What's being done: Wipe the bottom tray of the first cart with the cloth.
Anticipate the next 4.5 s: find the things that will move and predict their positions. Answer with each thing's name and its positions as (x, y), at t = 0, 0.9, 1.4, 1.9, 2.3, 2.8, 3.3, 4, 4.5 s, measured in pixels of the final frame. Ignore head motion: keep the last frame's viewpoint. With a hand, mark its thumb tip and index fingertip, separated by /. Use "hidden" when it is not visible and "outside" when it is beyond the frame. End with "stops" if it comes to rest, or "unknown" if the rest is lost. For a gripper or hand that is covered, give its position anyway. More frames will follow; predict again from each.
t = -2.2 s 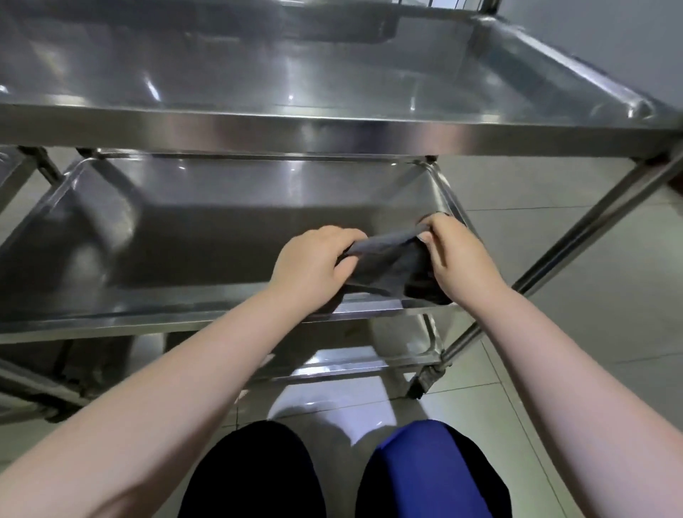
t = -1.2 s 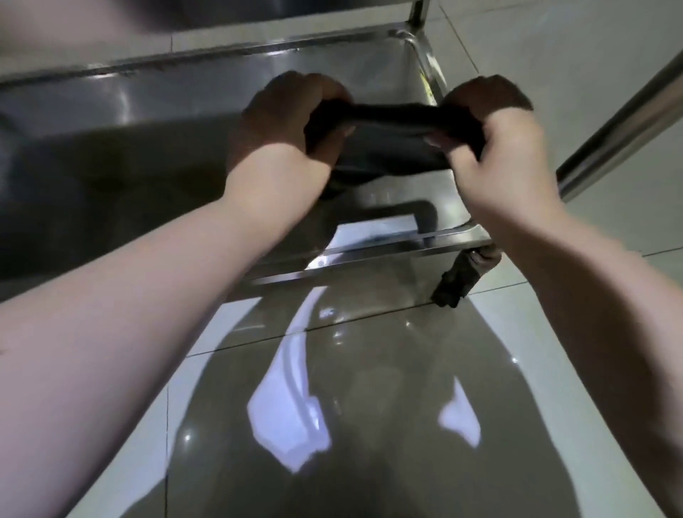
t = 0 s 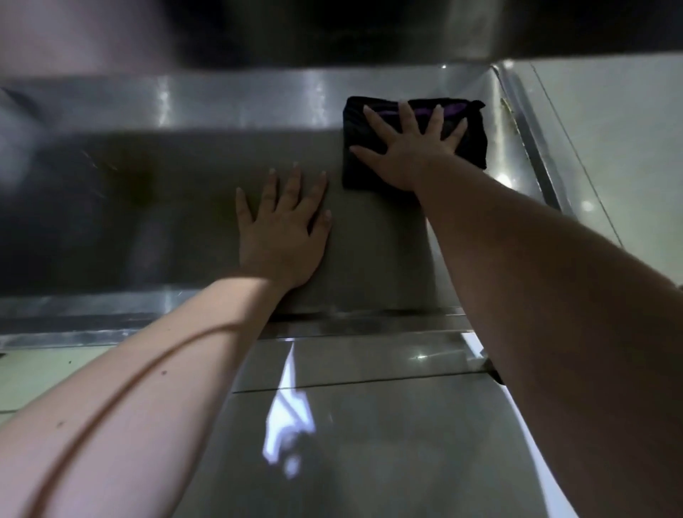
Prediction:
dark gray and purple cloth: (414, 142) (498, 227) (487, 143) (516, 243) (362, 254) (375, 199) (483, 162) (449, 176) (514, 251)
left hand: (325, 209)/(322, 171) (327, 208)/(323, 168) (329, 206)/(325, 166) (278, 193)/(274, 161) (266, 199)/(262, 164) (261, 202)/(257, 166) (264, 203)/(262, 166) stops
right hand: (351, 149)/(369, 110) (434, 247)/(444, 190) (431, 156)/(444, 118) (451, 260)/(465, 203) (301, 280)/(313, 218) (315, 215)/(330, 164) (419, 162)/(445, 126) (385, 187)/(410, 147) (443, 262)/(472, 210)

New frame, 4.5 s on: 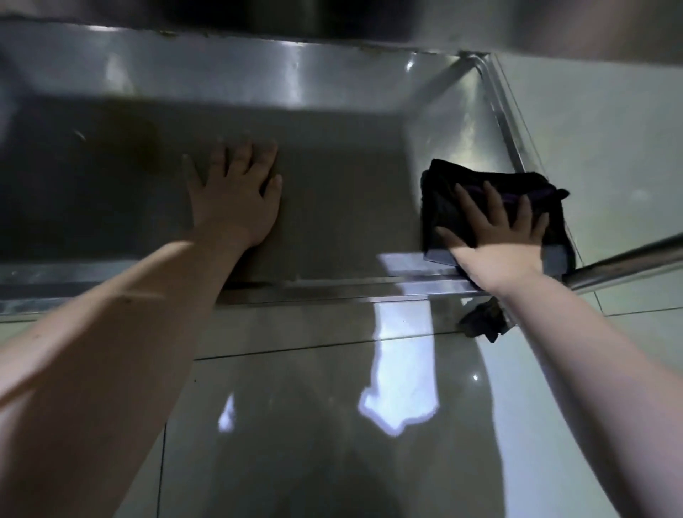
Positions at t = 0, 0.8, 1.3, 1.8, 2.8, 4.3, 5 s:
dark gray and purple cloth: (496, 221) (353, 231) (304, 218) (234, 166) (353, 132) (195, 241) (96, 217)
left hand: (275, 174)/(271, 140) (152, 191)/(148, 153) (140, 187)/(141, 150) (135, 189)/(134, 150) (145, 194)/(140, 153) (108, 181)/(111, 142) (150, 218)/(133, 169)
right hand: (437, 230)/(461, 187) (291, 250)/(312, 196) (246, 238)/(270, 184) (162, 182)/(184, 135) (296, 129)/(328, 101) (113, 265)/(151, 205) (263, 250)/(273, 210)

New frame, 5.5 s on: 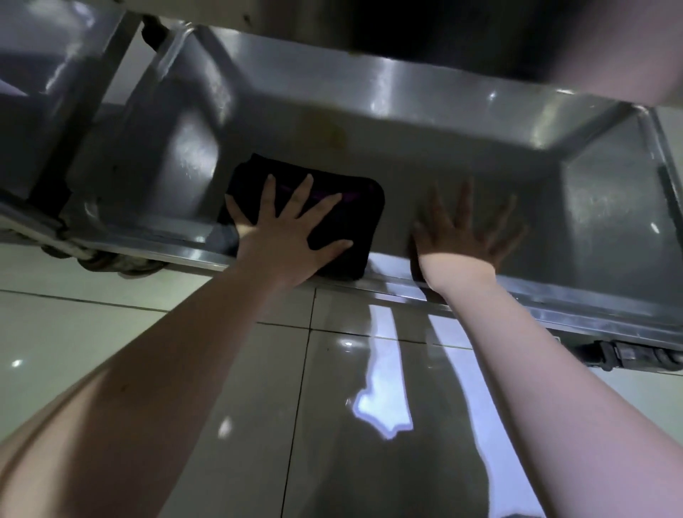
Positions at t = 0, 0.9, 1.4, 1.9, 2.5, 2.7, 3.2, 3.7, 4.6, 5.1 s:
dark gray and purple cloth: (302, 218) (313, 133) (298, 178) (248, 131) (264, 143) (229, 152) (207, 194) (247, 217) (176, 196) (184, 202)
left hand: (348, 240)/(335, 189) (361, 149)/(348, 110) (350, 188)/(339, 145) (296, 143)/(282, 107) (303, 157)/(296, 118) (279, 162)/(265, 124) (253, 217)/(240, 164) (285, 236)/(271, 183) (222, 208)/(206, 158) (228, 222)/(219, 170)
right hand: (416, 223)/(431, 184) (378, 192)/(389, 160) (377, 199)/(389, 165) (382, 195)/(394, 163) (380, 196)/(392, 164) (376, 198)/(389, 166) (378, 200)/(389, 169) (377, 220)/(389, 186) (284, 206)/(293, 170) (287, 207)/(292, 171)

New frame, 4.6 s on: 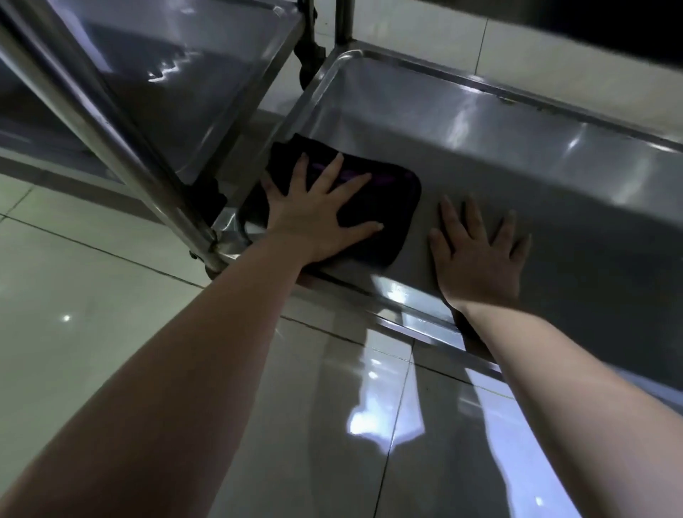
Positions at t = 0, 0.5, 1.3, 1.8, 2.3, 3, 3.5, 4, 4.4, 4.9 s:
dark gray and purple cloth: (333, 203) (342, 211) (365, 155) (468, 176) (381, 216) (488, 270) (673, 344) outside outside outside
left hand: (381, 223)/(366, 171) (388, 239)/(378, 185) (413, 177)/(396, 134) (523, 210)/(505, 165) (433, 250)/(412, 195) (544, 313)/(513, 245) (681, 317)/(669, 265) (598, 305)/(612, 261) (598, 307)/(604, 265) (603, 310)/(607, 268)
right hand: (435, 231)/(448, 196) (437, 234)/(448, 197) (465, 247)/(479, 210) (502, 272)/(528, 232) (499, 271)/(525, 232) outside outside outside outside outside

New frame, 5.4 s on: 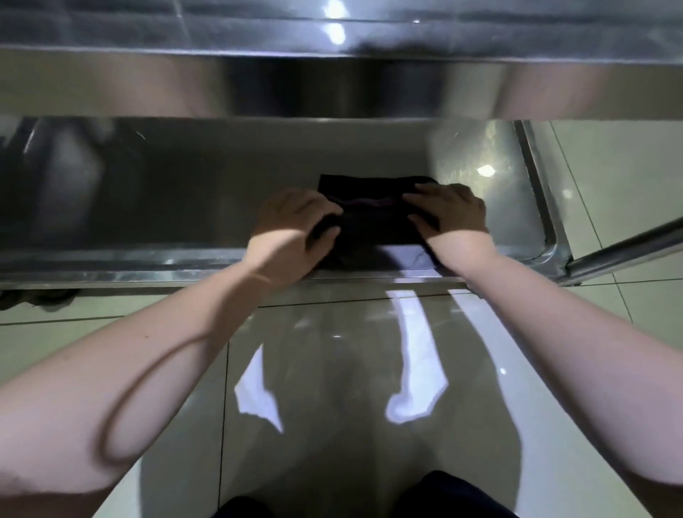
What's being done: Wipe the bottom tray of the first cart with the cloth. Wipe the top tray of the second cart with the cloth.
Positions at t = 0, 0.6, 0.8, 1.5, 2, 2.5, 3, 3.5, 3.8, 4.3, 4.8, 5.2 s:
dark gray and purple cloth: (379, 222) (383, 215) (401, 234) hidden hidden hidden hidden hidden hidden hidden hidden hidden
left hand: (333, 228)/(333, 210) (355, 239)/(351, 231) (365, 225)/(363, 207) unknown
right hand: (414, 213)/(408, 190) (415, 242)/(413, 237) (433, 217)/(434, 204) unknown

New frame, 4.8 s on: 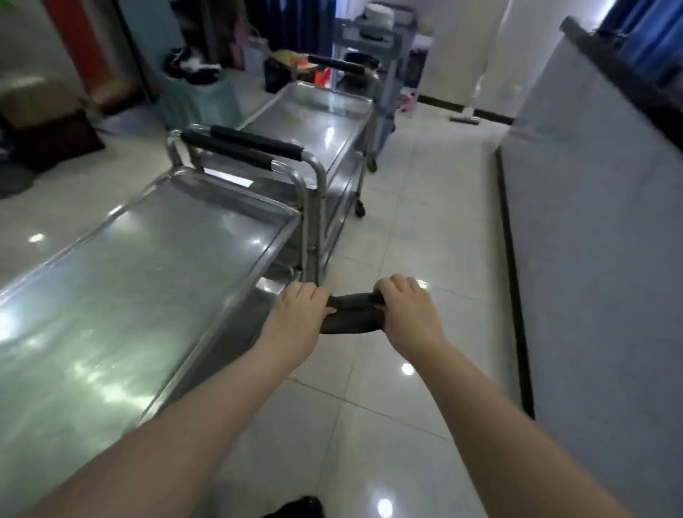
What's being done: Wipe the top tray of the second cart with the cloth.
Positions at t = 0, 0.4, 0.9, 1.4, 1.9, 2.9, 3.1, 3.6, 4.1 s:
dark gray and purple cloth: (353, 313) (293, 248) (290, 270) (281, 318) (253, 317) (239, 300) (253, 281) (255, 296) (270, 271)
left hand: (325, 311)/(319, 306) (267, 248)/(264, 243) (278, 278)/(273, 284) (260, 328)/(254, 327) (256, 338)/(251, 335) (224, 322)/(208, 317) (225, 321)/(209, 316) (226, 322)/(210, 316) (204, 341)/(185, 335)
right hand: (386, 310)/(378, 297) (316, 241)/(307, 229) (307, 259)/(291, 258) (283, 299)/(275, 299) (273, 314)/(266, 314) (226, 319)/(214, 304) (243, 294)/(232, 281) (249, 312)/(234, 298) (261, 284)/(252, 269)

